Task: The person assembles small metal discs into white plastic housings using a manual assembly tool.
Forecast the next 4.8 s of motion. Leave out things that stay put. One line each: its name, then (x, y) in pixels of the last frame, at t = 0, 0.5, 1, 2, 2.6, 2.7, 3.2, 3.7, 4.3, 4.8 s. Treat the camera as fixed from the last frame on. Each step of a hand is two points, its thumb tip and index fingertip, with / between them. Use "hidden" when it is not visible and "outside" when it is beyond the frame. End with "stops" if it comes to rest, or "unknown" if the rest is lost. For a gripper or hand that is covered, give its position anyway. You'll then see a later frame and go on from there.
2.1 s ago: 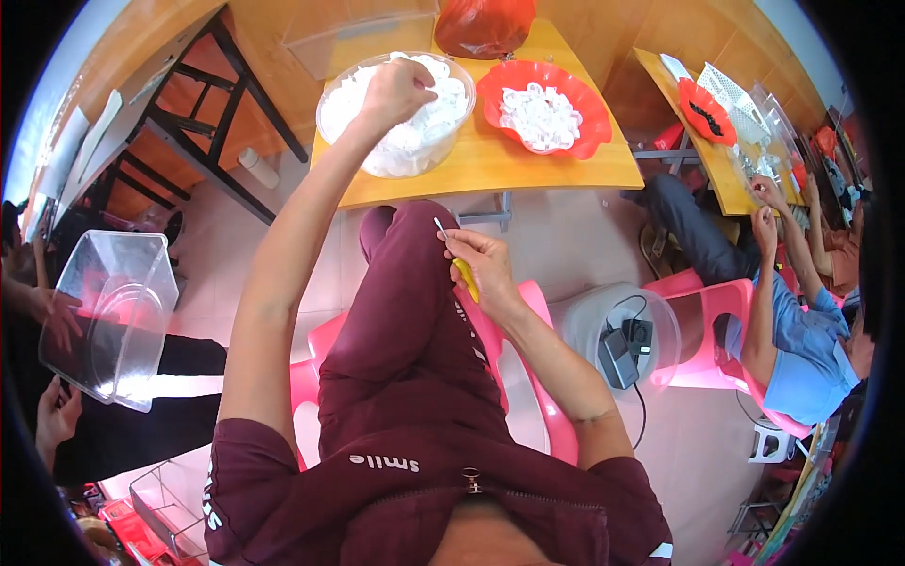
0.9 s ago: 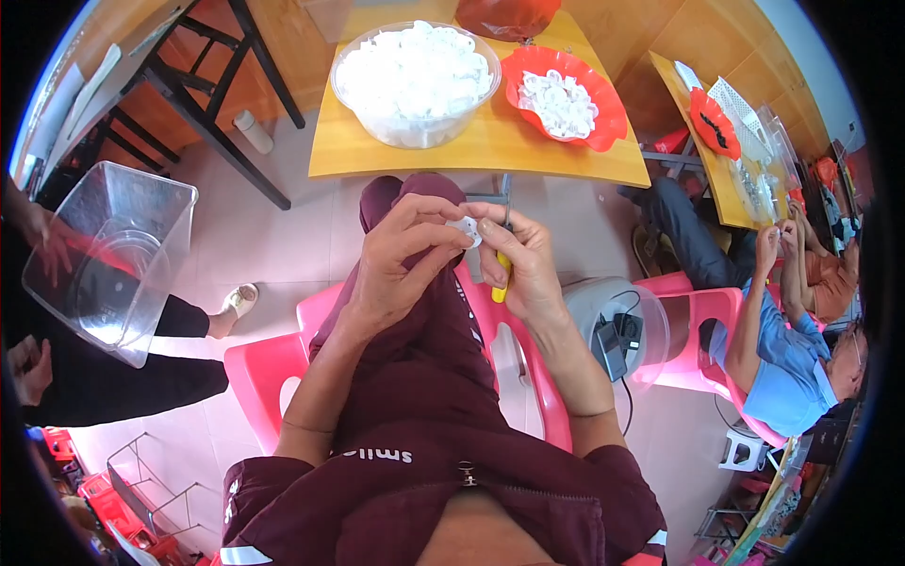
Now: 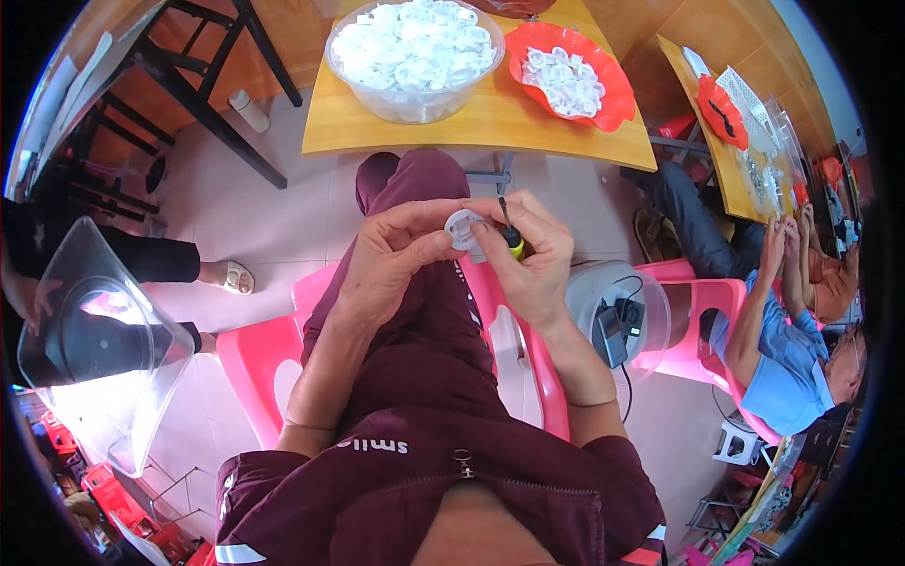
yellow-handled hand tool: (513, 238) (515, 230) (509, 232) (487, 250) (488, 251) (488, 251) (483, 254) (489, 259) stops
round white plastic housing: (465, 231) (467, 228) (451, 217) (438, 221) (439, 224) (437, 224) (435, 224) (440, 226) (428, 231) (432, 239)
left hand: (448, 236)/(461, 202) (460, 244)/(464, 198) (439, 228)/(450, 192) (426, 235)/(435, 191) (425, 236)/(438, 196) (426, 234)/(439, 196) (421, 227)/(439, 197) (415, 223)/(446, 198) (397, 201)/(446, 214) (408, 203)/(452, 227)
right hand: (479, 224)/(471, 204) (477, 225)/(472, 210) (482, 231)/(473, 195) (468, 246)/(451, 219) (463, 251)/(449, 223) (462, 250)/(448, 224) (461, 244)/(443, 220) (463, 248)/(448, 222) (476, 252)/(455, 221) (479, 250)/(458, 224)

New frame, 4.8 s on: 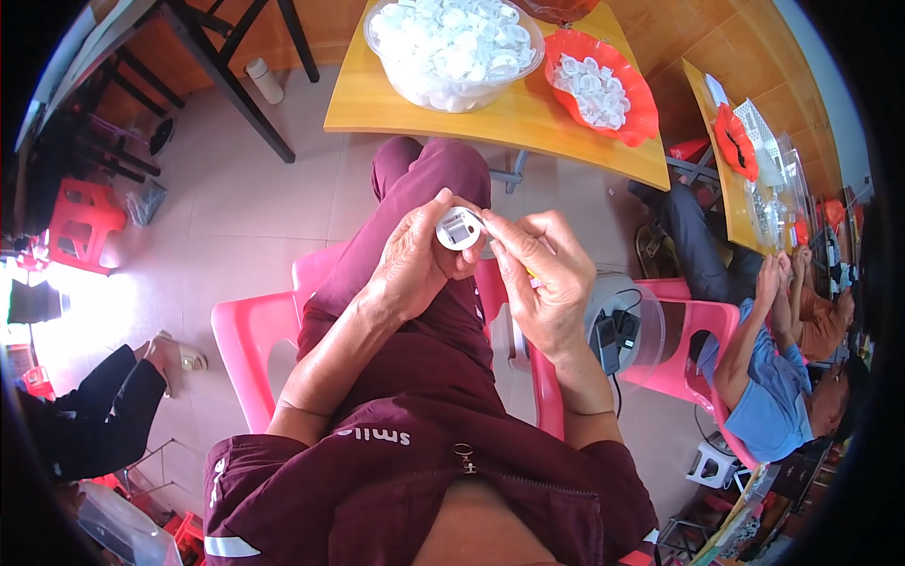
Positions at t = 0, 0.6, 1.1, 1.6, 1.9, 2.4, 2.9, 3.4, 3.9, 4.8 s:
yellow-handled hand tool: (515, 256) (515, 249) (510, 243) (508, 249) (498, 254) (504, 253) (501, 249) (505, 250) (488, 253) hidden
left hand: (438, 188)/(480, 218) (439, 194)/(481, 198) (434, 187)/(474, 215) (430, 185)/(466, 221) (434, 195)/(456, 227) (437, 192)/(463, 222) (435, 188)/(472, 205) (441, 191)/(476, 205) (432, 194)/(457, 217) (450, 221)/(446, 228)
right hand: (505, 245)/(491, 216) (508, 241)/(497, 215) (497, 246)/(482, 219) (494, 253)/(477, 225) (482, 258)/(466, 231) (493, 251)/(480, 227) (481, 249)/(471, 223) (486, 246)/(478, 217) (480, 254)/(463, 222) (470, 272)/(474, 271)

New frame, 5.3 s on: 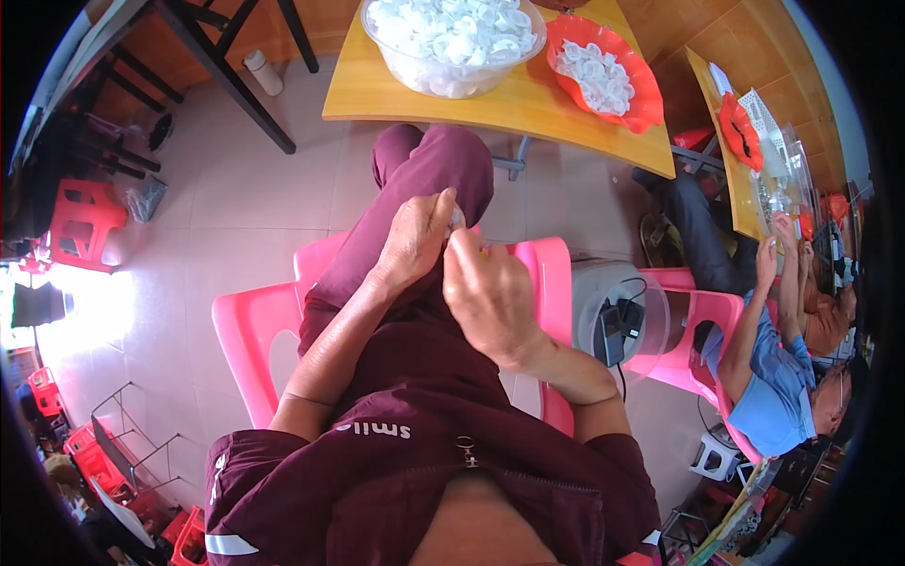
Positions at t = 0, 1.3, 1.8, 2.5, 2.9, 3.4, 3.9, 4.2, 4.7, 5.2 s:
yellow-handled hand tool: hidden (523, 246) (524, 247) (526, 248) (530, 251) (539, 249) (548, 248) (549, 252) (552, 252) (530, 256)
round white plastic housing: (457, 218) (469, 193) (480, 203) (486, 202) (483, 192) (483, 189) (481, 197) (484, 202) (494, 214) (488, 207)
left hand: (452, 196)/(456, 216) (442, 188)/(473, 160) (455, 201)/(488, 169) (463, 203)/(491, 171) (463, 199)/(486, 164) (477, 206)/(489, 172) (451, 186)/(485, 166) (447, 189)/(493, 176) (456, 200)/(503, 192) (459, 210)/(484, 177)
right hand: (471, 259)/(467, 242) (510, 230)/(495, 197) (512, 246)/(498, 210) (513, 248)/(499, 214) (507, 235)/(493, 204) (508, 232)/(492, 198) (539, 232)/(526, 197) (532, 229)/(523, 196) (534, 229)/(526, 193) (514, 241)/(502, 209)

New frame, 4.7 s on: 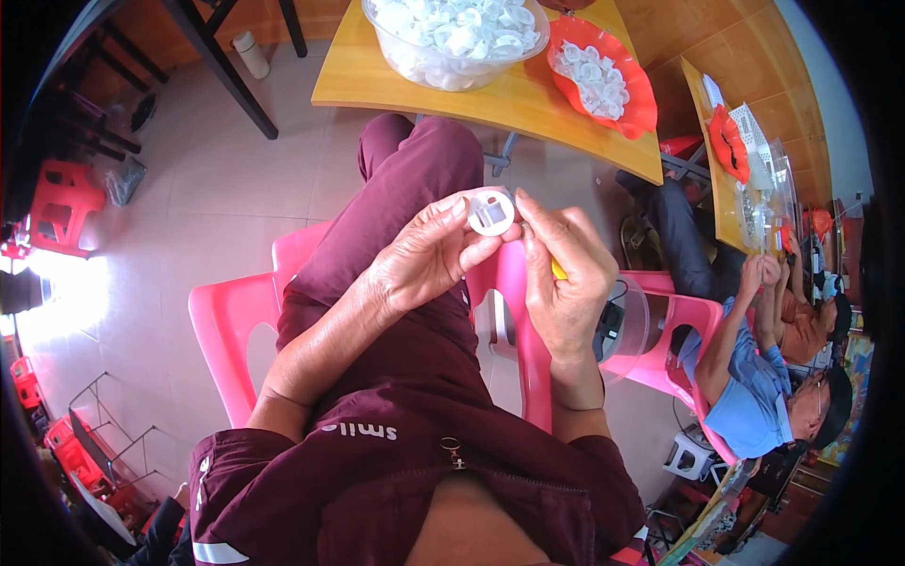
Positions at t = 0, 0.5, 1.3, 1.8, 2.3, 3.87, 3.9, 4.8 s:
yellow-handled hand tool: (549, 255) (526, 258) (517, 245) (510, 251) hidden hidden hidden (506, 244)
round white plastic housing: (491, 212) (485, 205) (475, 202) (470, 200) (461, 193) (471, 202) stops
left hand: (452, 195)/(500, 190) (457, 207)/(482, 173) (461, 222)/(468, 168) (461, 227)/(460, 172) (454, 220)/(453, 173) (462, 219)/(474, 176) (462, 217)/(474, 176) (459, 212)/(474, 175)
right hand: (530, 229)/(527, 193) (510, 241)/(501, 208) (502, 243)/(494, 207) (498, 248)/(489, 209) (491, 239)/(479, 193) (505, 244)/(488, 202) (501, 244)/(487, 201) (496, 242)/(485, 201)

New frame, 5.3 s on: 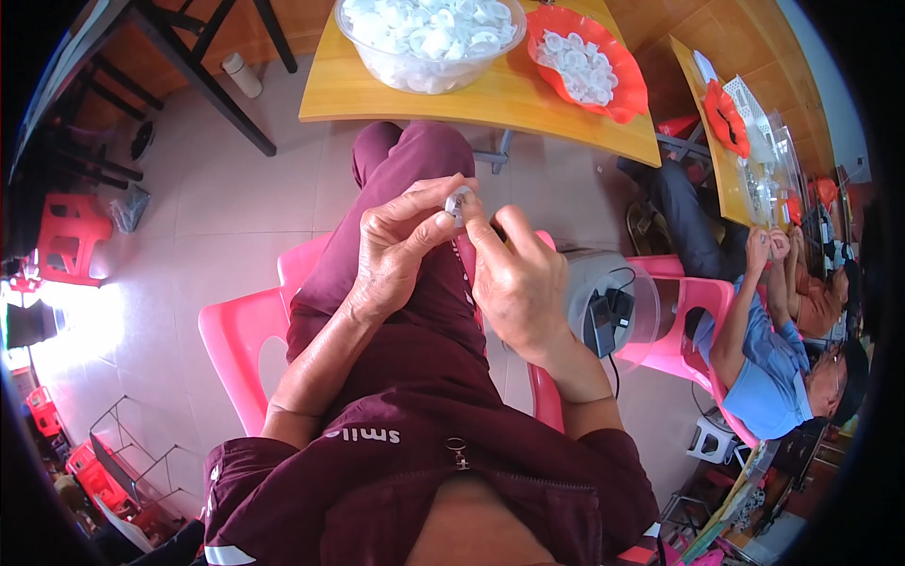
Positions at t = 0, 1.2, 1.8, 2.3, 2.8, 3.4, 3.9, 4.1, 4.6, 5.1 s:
yellow-handled hand tool: (492, 243) (494, 240) (542, 246) (534, 254) (541, 255) (533, 257) (513, 212) (496, 209) (495, 208) hidden
round white plastic housing: (458, 205) (456, 203) (462, 207) (479, 223) (495, 239) (492, 240) (517, 163) (579, 73) hidden hidden
left hand: (447, 215)/(459, 180) (443, 209)/(459, 177) (437, 204)/(460, 173) (447, 209)/(473, 194) (465, 224)/(496, 220) (459, 226)/(490, 215) (501, 134)/(516, 140) (579, 57)/(575, 62) outside outside
right hand: (490, 240)/(469, 196) (489, 243)/(472, 202) (524, 220)/(516, 188) (471, 253)/(491, 191) (471, 265)/(505, 211) (463, 265)/(499, 209) (511, 170)/(497, 161) (486, 170)/(475, 166) (496, 158)/(469, 159) (463, 176)/(443, 185)

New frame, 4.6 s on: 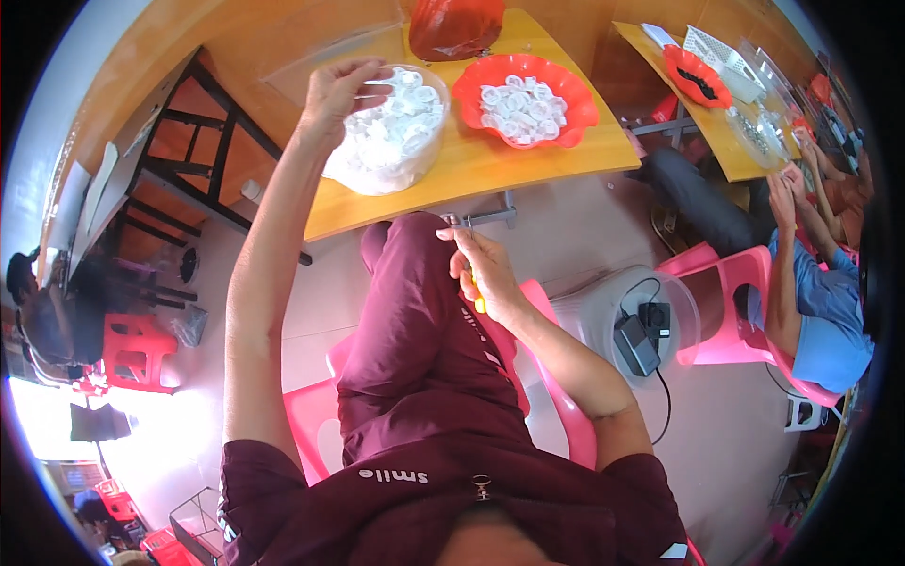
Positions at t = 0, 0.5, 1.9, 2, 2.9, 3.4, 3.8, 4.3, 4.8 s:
yellow-handled hand tool: (475, 276) hidden (488, 299) (483, 305) (487, 300) (486, 300) (494, 302) stops
left hand: (376, 64)/(383, 63) (404, 81)/(403, 70) (391, 284)/(416, 255) (394, 288)/(418, 260) (399, 280)/(421, 251) (426, 302)/(427, 251) (429, 296)/(431, 250) (428, 296)/(427, 249) (435, 291)/(437, 244)
right hand: (460, 233)/(442, 240) (439, 257)/(427, 269) (433, 308)/(433, 253) (433, 310)/(429, 257) (471, 294)/(445, 273) (471, 290)/(443, 270) (472, 288)/(450, 268) stops

